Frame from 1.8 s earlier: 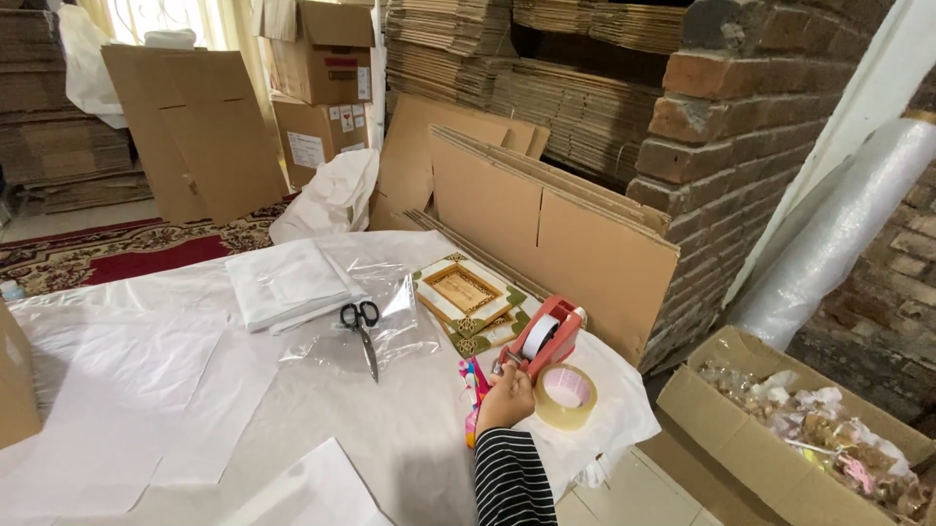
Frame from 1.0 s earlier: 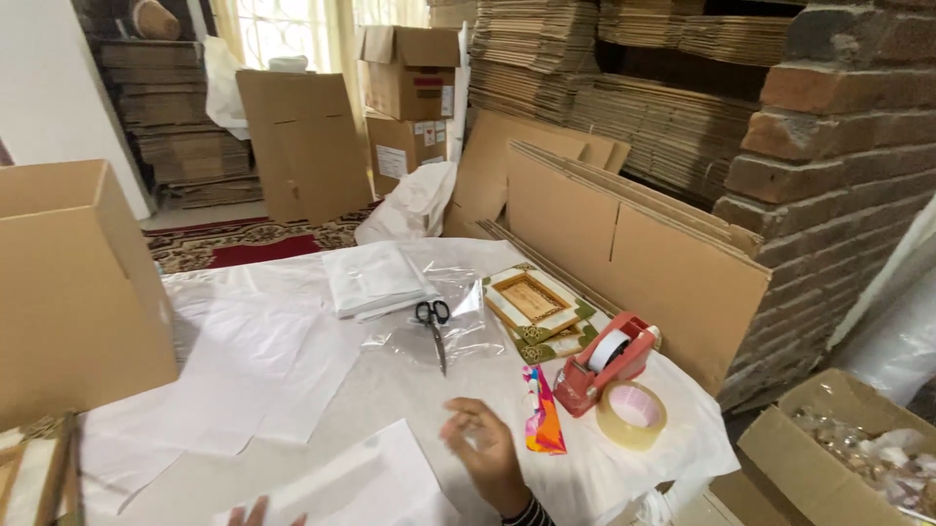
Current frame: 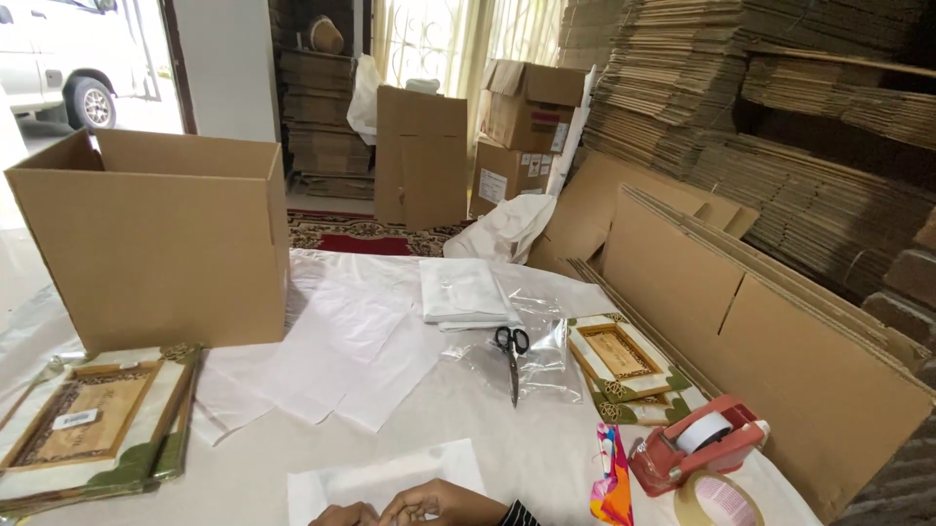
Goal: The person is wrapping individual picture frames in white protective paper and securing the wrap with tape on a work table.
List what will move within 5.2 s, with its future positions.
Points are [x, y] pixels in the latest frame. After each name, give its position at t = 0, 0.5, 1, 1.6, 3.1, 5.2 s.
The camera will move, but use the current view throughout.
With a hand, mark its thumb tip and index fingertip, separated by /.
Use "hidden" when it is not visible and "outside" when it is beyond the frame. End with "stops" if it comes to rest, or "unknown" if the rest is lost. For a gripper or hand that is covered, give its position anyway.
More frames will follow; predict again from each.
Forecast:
strip of clear tape: [389, 506] [379, 522] outside outside outside hidden
left hand: [373, 523]/outside [380, 518]/outside outside outside outside [303, 505]/[310, 463]
right hand: [397, 525]/outside outside/[375, 524] [394, 520]/[400, 517] [394, 517]/[401, 525] outside/[446, 522] [513, 508]/[502, 497]

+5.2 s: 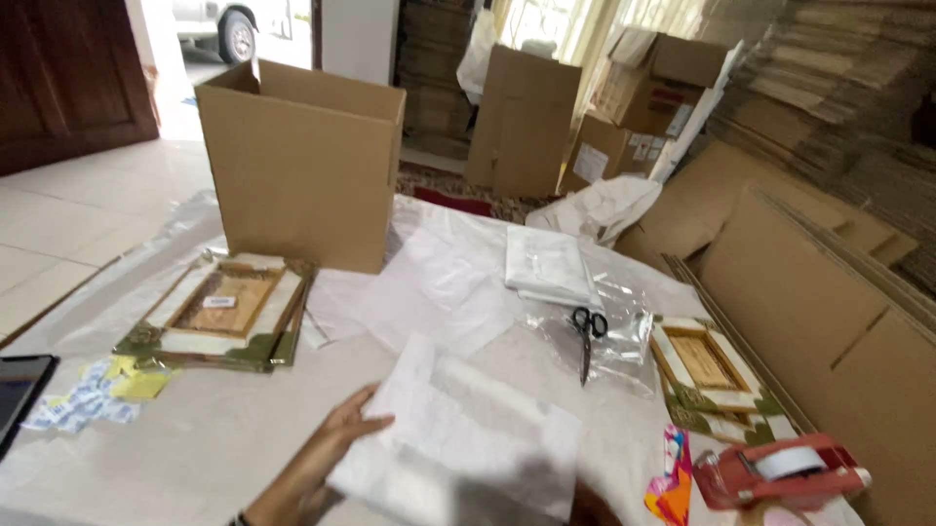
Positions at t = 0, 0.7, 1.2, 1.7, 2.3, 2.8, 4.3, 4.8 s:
picture frame wrapped in white paper: [461, 438] [564, 256] [568, 274] [558, 264] [564, 265] [554, 265] [535, 252] [535, 252]
left hand: [394, 418]/[401, 385] [374, 344]/[374, 336] [358, 330]/[357, 326] [340, 328]/[337, 326] [326, 329]/[322, 330] [327, 330]/[324, 328] [386, 363]/[373, 346] [392, 382]/[384, 361]
right hand: [564, 478]/[555, 465] [587, 291]/[596, 303] [574, 292]/[593, 306] [562, 285]/[581, 299] [566, 280]/[586, 298] [556, 286]/[571, 292] [911, 425]/[875, 387] [445, 318]/[433, 297]

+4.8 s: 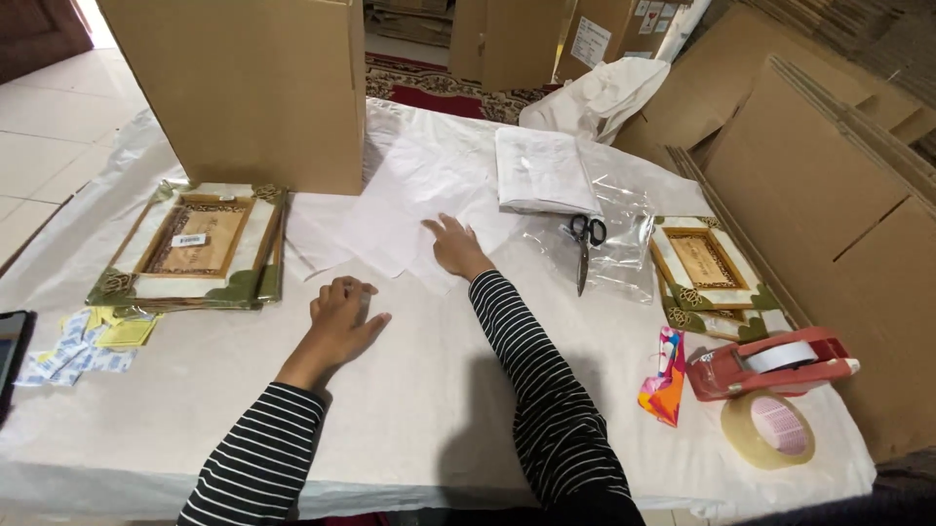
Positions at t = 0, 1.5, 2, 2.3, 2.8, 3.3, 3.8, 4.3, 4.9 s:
sheet of white wrapping paper: [408, 209] [410, 208] [422, 205] [417, 218] [424, 241] [669, 194] [812, 414] [903, 520] outside
left hand: [385, 317]/[375, 295] [375, 304]/[346, 243] [422, 249]/[407, 213] [385, 216]/[382, 202] [383, 218]/[382, 209] [379, 229]/[374, 216] [380, 245]/[376, 232] [395, 261]/[390, 238] [399, 269]/[384, 228]
right hand: [436, 242]/[422, 220] [447, 209]/[440, 207] [444, 233]/[426, 224] [447, 234]/[430, 225] [487, 237]/[471, 233] [763, 243]/[775, 198] [794, 266]/[806, 226] [854, 397]/[865, 373] [903, 365]/[916, 335]

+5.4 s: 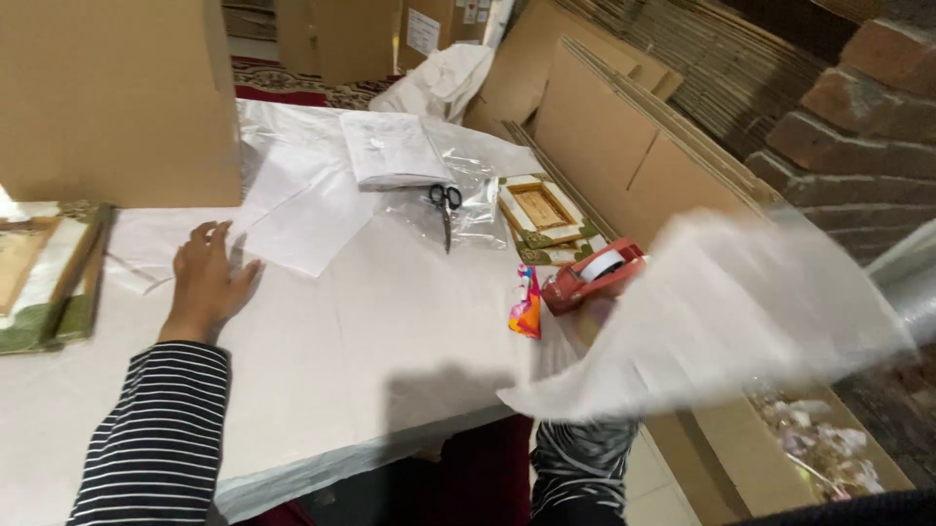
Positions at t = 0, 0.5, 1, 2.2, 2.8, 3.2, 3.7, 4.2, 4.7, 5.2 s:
sheet of white wrapping paper: [731, 321] [402, 149] [360, 243] [324, 310] stops
green and white picture frame with barcode sticker: [22, 267] [22, 267] [22, 267] [22, 267] [22, 267] [22, 267] outside outside [61, 324] [308, 320]
left hand: [257, 265]/[227, 223] [221, 266]/[183, 230] [133, 250]/[139, 231] [243, 339]/[235, 302] [19, 311]/outside outside outside outside [3, 391]/outside [373, 381]/[315, 354]
right hand: [534, 143]/[530, 118] outside [361, 326]/[346, 326] [412, 374]/[414, 334] [411, 376]/[415, 337] [411, 376]/[415, 337] [411, 376]/[416, 337] [413, 376]/[418, 339] [415, 383]/[420, 344] [428, 346]/[425, 311]

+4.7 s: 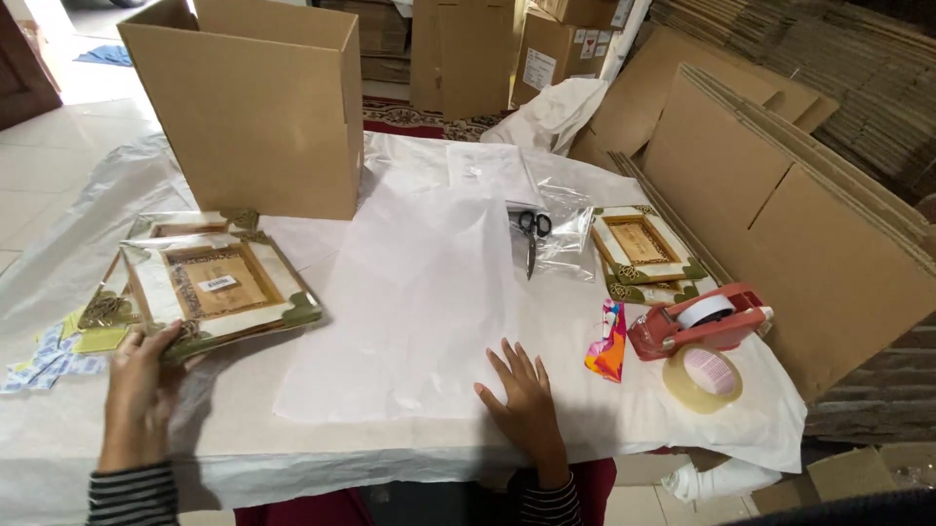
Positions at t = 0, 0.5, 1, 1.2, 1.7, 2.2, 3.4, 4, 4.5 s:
sheet of white wrapping paper: [412, 300] [412, 300] [412, 300] [412, 300] [412, 300] [414, 314] stops
green and white picture frame with barcode sticker: [216, 285] [392, 309] [430, 291] [420, 297] stops
left hand: [176, 330]/[170, 320] [434, 373]/[390, 341] [387, 398]/[364, 352] [388, 408]/[358, 358] [312, 301]/[315, 264] [367, 253]/[350, 225] [337, 230]/[329, 219] [353, 240]/[331, 211] [385, 268]/[384, 249]
right hand: [479, 389]/[489, 353] [493, 354]/[497, 321] [477, 294]/[503, 270] [471, 301]/[488, 276] [521, 252]/[527, 241] [484, 246]/[504, 227] [501, 247]/[506, 241] [495, 252]/[506, 245] [447, 277]/[451, 254]

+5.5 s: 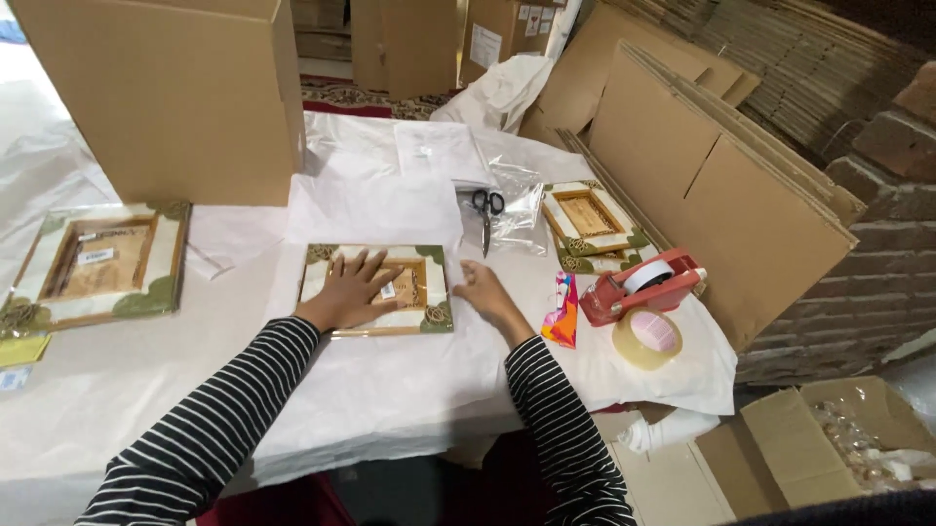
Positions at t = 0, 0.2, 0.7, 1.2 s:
sheet of white wrapping paper: [373, 307] [370, 303] [353, 313] [360, 312]
left hand: [402, 305]/[398, 272] [405, 289]/[405, 264] [451, 245]/[451, 217] [435, 232]/[439, 201]
right hand: [451, 290]/[456, 264] [431, 303]/[432, 274] [433, 309]/[435, 298] [456, 348]/[465, 331]

